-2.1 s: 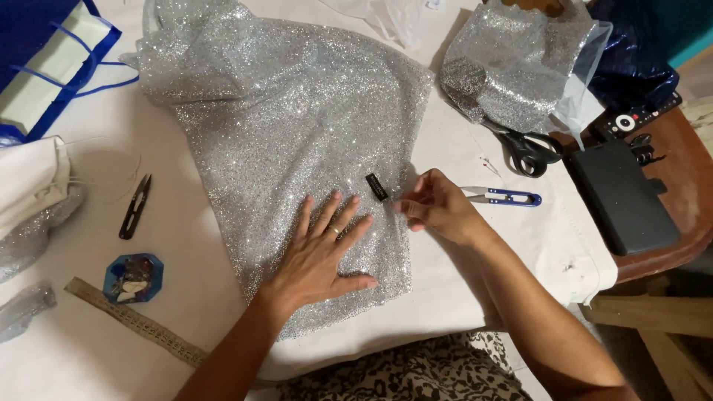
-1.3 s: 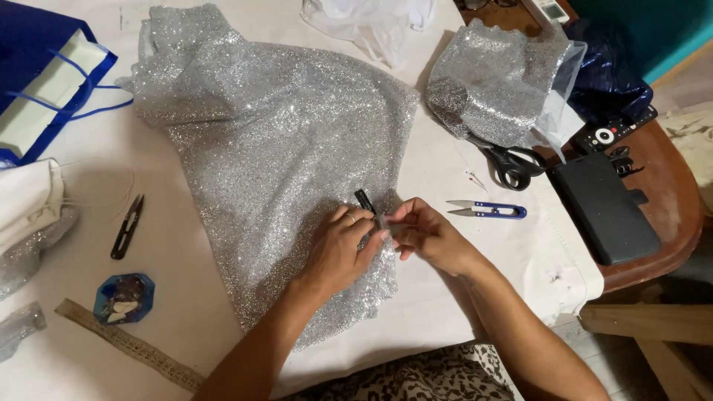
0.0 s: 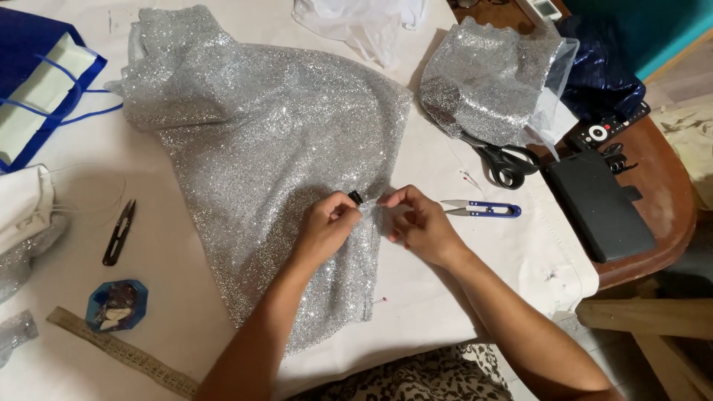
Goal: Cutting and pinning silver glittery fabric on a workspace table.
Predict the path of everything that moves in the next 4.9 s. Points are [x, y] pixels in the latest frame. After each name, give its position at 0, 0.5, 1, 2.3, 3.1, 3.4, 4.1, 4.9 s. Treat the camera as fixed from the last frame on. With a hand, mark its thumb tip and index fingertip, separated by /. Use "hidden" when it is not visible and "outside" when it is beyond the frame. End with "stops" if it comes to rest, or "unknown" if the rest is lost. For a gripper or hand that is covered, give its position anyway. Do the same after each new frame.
large silver glittery fabric: [278, 173] [282, 177] [277, 175] [273, 184] [272, 184] [270, 185] [271, 182] [280, 180]
left hand: [357, 217]/[359, 220] [343, 209]/[343, 206] [361, 309]/[322, 240] [301, 266]/[307, 249] [307, 264]/[312, 255] [303, 268]/[309, 254] [298, 272]/[310, 252] [311, 275]/[314, 258]
right hand: [399, 223]/[391, 213] [364, 232]/[361, 223] [346, 240]/[354, 232] [296, 260]/[288, 254] [292, 250]/[294, 247] [308, 266]/[310, 263] [313, 283]/[320, 283] [352, 236]/[349, 240]

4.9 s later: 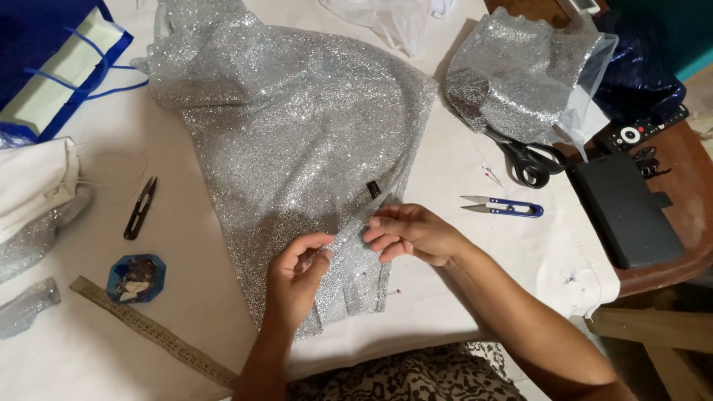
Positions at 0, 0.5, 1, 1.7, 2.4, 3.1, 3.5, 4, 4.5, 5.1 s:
left hand: [328, 258]/[332, 242] [334, 260]/[344, 255] [337, 262]/[359, 241] [335, 263]/[357, 234] [333, 261]/[350, 235] [334, 263]/[349, 237] [334, 265]/[350, 238] [336, 266]/[351, 242] [331, 264]/[347, 239] [335, 229]/[332, 214]
right hand: [371, 222]/[367, 226] [367, 225]/[380, 218] [387, 208]/[400, 203] [398, 177]/[416, 176] [396, 168]/[396, 163] [393, 169]/[415, 159] [400, 154]/[407, 153] [403, 146]/[407, 145] [401, 147]/[417, 137] [393, 152]/[398, 139]

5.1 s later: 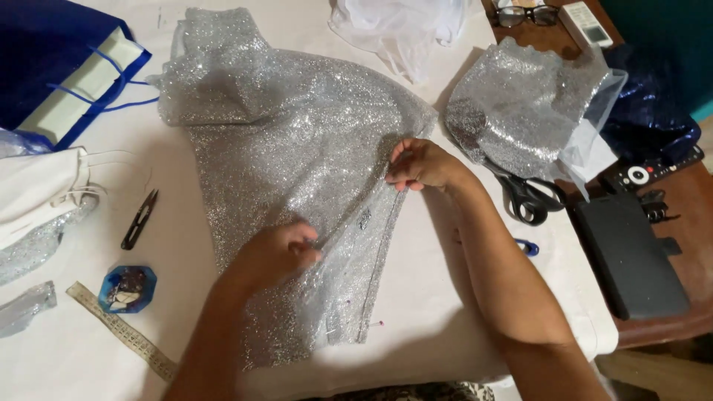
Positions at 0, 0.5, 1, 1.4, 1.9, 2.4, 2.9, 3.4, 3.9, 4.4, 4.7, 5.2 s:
red-headed sewing pin: [487, 212] [487, 212] [487, 212] [487, 212] [487, 212] [487, 212] [487, 212] [487, 212] [487, 212] [487, 212] [456, 196] [397, 166]
left hand: [317, 256]/[320, 239] [375, 179]/[372, 174] [374, 194]/[370, 185] [376, 190]/[372, 183] [383, 195]/[379, 189] [380, 199]/[377, 192] stops
right hand: [386, 180]/[393, 166] [386, 179]/[398, 167] [386, 179]/[397, 168] [406, 157]/[405, 148] [391, 174]/[383, 169] [384, 183]/[379, 178] [379, 192]/[377, 185] [382, 187]/[379, 183] [422, 147]/[411, 139] [522, 211]/[515, 203] [487, 215]/[500, 212] [406, 174]/[399, 163]

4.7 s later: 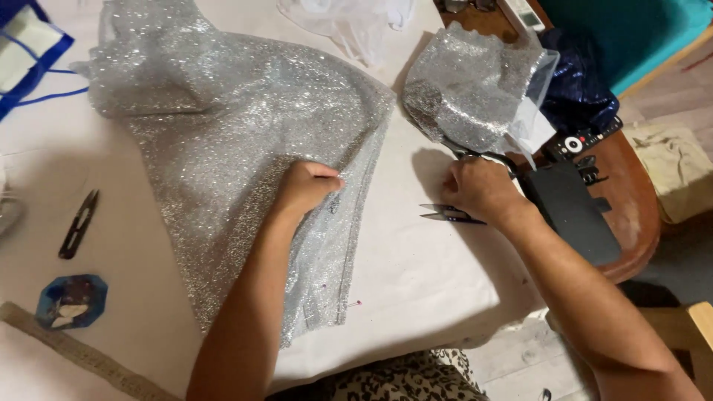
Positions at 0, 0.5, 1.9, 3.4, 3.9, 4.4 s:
red-headed sewing pin: [421, 173] [360, 145] [335, 167] stops
right hand: [447, 190]/[459, 187] [370, 152]/[362, 142] [335, 161]/[330, 157] [333, 169]/[330, 165] [333, 172]/[330, 166] [339, 174]/[336, 165]

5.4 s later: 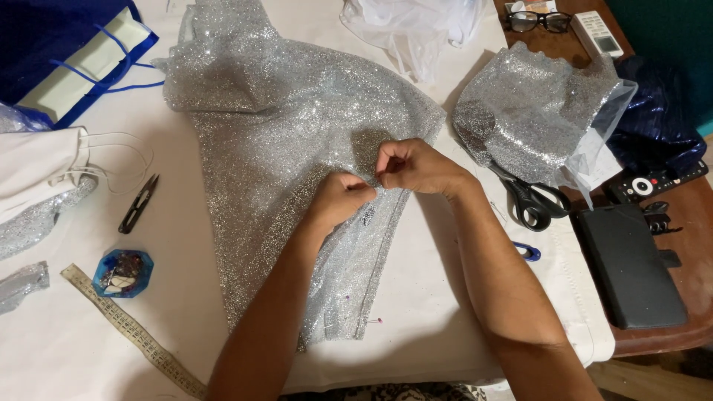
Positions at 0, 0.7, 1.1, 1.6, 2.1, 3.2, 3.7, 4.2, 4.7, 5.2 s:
left hand: [375, 196]/[370, 198] [380, 201]/[376, 197] [377, 202]/[373, 194] [362, 235]/[348, 218] [351, 235]/[347, 222] [338, 247]/[340, 230] [336, 246]/[335, 230] [339, 246]/[339, 231] [334, 243]/[338, 232] [348, 244]/[341, 232]
right hand: [379, 185]/[377, 178] [381, 189]/[375, 184] [380, 188]/[378, 184] [379, 192]/[378, 185] [379, 192]/[379, 185] [379, 192]/[380, 185] [381, 192]/[377, 178] [373, 213]/[357, 205] [361, 216]/[351, 213] [368, 217]/[357, 214]

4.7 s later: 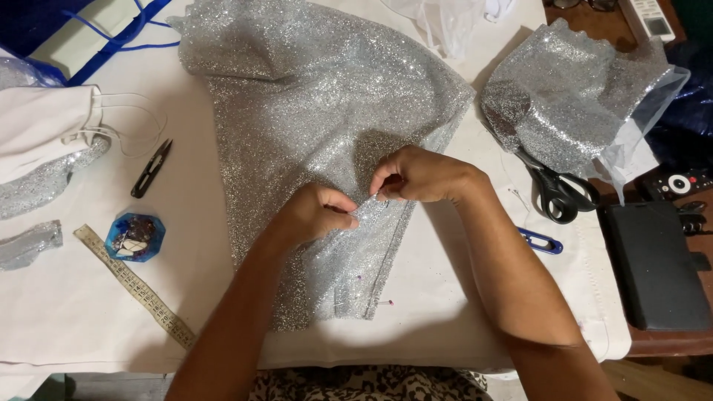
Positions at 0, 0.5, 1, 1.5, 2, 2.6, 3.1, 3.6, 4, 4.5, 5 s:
white-headed sewing pin: [518, 197] [518, 197] [470, 196] [417, 195] [358, 194] stops
left hand: [350, 222]/[354, 210] [365, 223]/[357, 211] [367, 218]/[364, 214] [363, 217]/[360, 211] [364, 216]/[359, 207] [365, 215]/[363, 207] [365, 215]/[361, 206] [366, 215]/[362, 205] [370, 216]/[362, 205] stops
right hand: [380, 196]/[369, 192] [387, 197]/[375, 193] [505, 179]/[501, 175] [494, 190]/[510, 182] [367, 192]/[354, 189] [364, 194]/[354, 191] stops

